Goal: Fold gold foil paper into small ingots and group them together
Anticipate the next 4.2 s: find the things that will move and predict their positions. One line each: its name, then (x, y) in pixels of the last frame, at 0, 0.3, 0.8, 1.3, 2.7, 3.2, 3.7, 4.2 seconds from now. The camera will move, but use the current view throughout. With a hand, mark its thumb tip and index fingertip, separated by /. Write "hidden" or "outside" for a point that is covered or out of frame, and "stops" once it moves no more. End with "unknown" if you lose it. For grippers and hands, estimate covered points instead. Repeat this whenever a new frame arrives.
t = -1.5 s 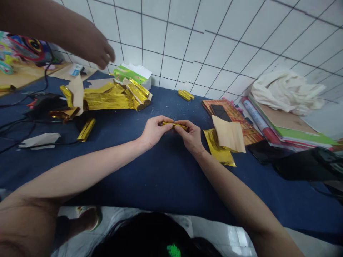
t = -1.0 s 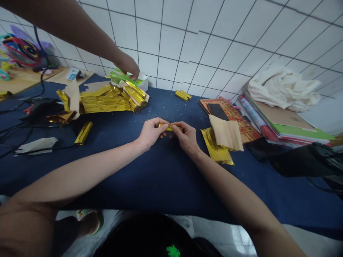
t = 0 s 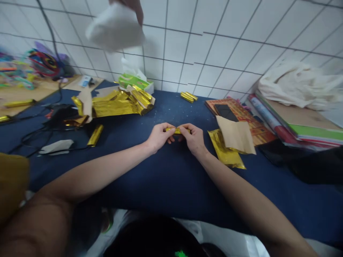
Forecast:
left hand: (175, 130)/(176, 131) (175, 130)/(176, 131) (174, 130)/(175, 130) (174, 129)/(174, 130) (171, 126)/(173, 127) (170, 123)/(171, 125) (174, 128)/(174, 127) (173, 127)/(173, 128)

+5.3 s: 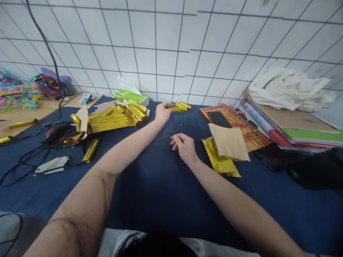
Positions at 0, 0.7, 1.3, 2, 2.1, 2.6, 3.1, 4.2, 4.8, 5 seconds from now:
gold foil sheet with tan backing: (229, 142) (229, 142) (229, 142) (218, 121) (201, 116) (177, 127) (180, 120) (181, 121) (179, 122) (181, 126)
crumpled pile of gold foil sheets: (113, 117) (113, 117) (103, 119) stops
left hand: (173, 110)/(174, 106) (175, 119)/(171, 108) (160, 123)/(151, 118) (203, 122)/(209, 115) (187, 117)/(192, 106) (163, 135)/(166, 117) (165, 131)/(158, 130) (163, 127)/(157, 131) (169, 133)/(167, 132) (168, 137)/(165, 133)

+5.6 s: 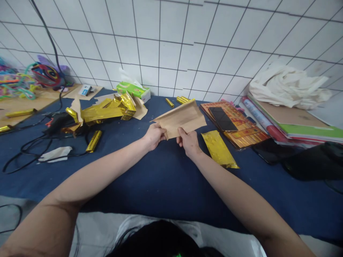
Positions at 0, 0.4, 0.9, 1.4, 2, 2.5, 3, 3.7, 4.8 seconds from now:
gold foil sheet with tan backing: (180, 120) (176, 122) (174, 127) (177, 138) (176, 138) (175, 138) stops
left hand: (169, 132)/(169, 127) (162, 129)/(161, 129) (159, 128)/(159, 124) (178, 148)/(178, 132) (180, 151)/(178, 132) (175, 172)/(172, 145) (172, 156)/(169, 150) (167, 143)/(169, 144) (169, 141)/(171, 136)
right hand: (178, 127)/(179, 139) (190, 121)/(189, 126) (190, 134)/(189, 136) (191, 133)/(193, 135) (174, 136)/(179, 126) (177, 135)/(183, 125) (185, 155)/(180, 141) (185, 143)/(183, 146) (185, 140)/(184, 142)

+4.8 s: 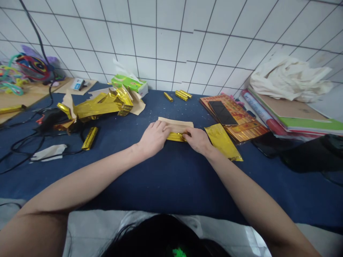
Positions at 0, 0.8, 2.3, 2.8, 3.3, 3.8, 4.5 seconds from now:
gold foil sheet with tan backing: (175, 131) (175, 130) (173, 140) stops
left hand: (168, 137)/(170, 132) (181, 164)/(180, 141) (166, 143)/(171, 135) (174, 152)/(165, 146) (167, 143)/(165, 145) (164, 143)/(165, 144) (167, 141)/(166, 142)
right hand: (184, 135)/(184, 137) (188, 133)/(188, 133) (186, 144)/(176, 139) (180, 147)/(176, 149) (179, 142)/(176, 144) (178, 141)/(178, 141) (178, 140)/(180, 144)

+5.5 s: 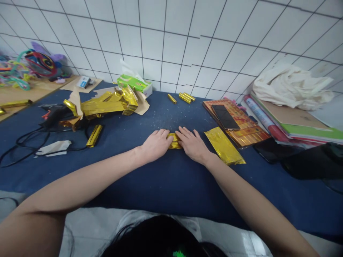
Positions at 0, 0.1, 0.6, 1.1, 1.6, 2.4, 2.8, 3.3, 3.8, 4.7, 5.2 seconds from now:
gold foil sheet with tan backing: (175, 141) (176, 140) (175, 140) (173, 146) stops
left hand: (168, 142)/(169, 141) (168, 142)/(169, 141) (168, 144)/(167, 143) (173, 158)/(174, 147) (173, 158)/(174, 145) (173, 160)/(173, 145) (173, 160)/(173, 144) (174, 162)/(175, 143) (172, 162)/(175, 144) (166, 168)/(174, 152) (169, 157)/(173, 151)
right hand: (181, 141)/(176, 132) (181, 139)/(182, 127) (186, 132)/(188, 136) (177, 129)/(179, 131) (177, 130)/(179, 131) (176, 152)/(174, 137) (178, 153)/(175, 138) (176, 156)/(173, 141) (176, 157)/(172, 143) (178, 156)/(173, 143) (177, 158)/(173, 143)

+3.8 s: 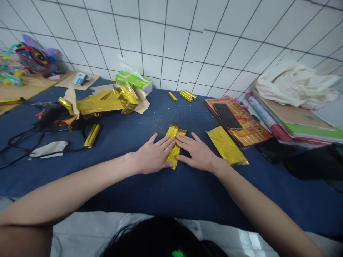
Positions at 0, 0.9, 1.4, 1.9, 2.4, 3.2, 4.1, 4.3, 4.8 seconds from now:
left hand: (174, 163)/(177, 144) (167, 169)/(176, 152) (171, 157)/(174, 151) (167, 158)/(176, 154) (166, 159)/(177, 154) (174, 152)/(173, 142) (173, 154)/(173, 135) (171, 159)/(171, 138) (176, 176)/(176, 154)
right hand: (178, 157)/(173, 143) (180, 157)/(174, 143) (178, 159)/(174, 143) (176, 159)/(172, 141) (174, 148)/(170, 131) (173, 154)/(170, 131) stops

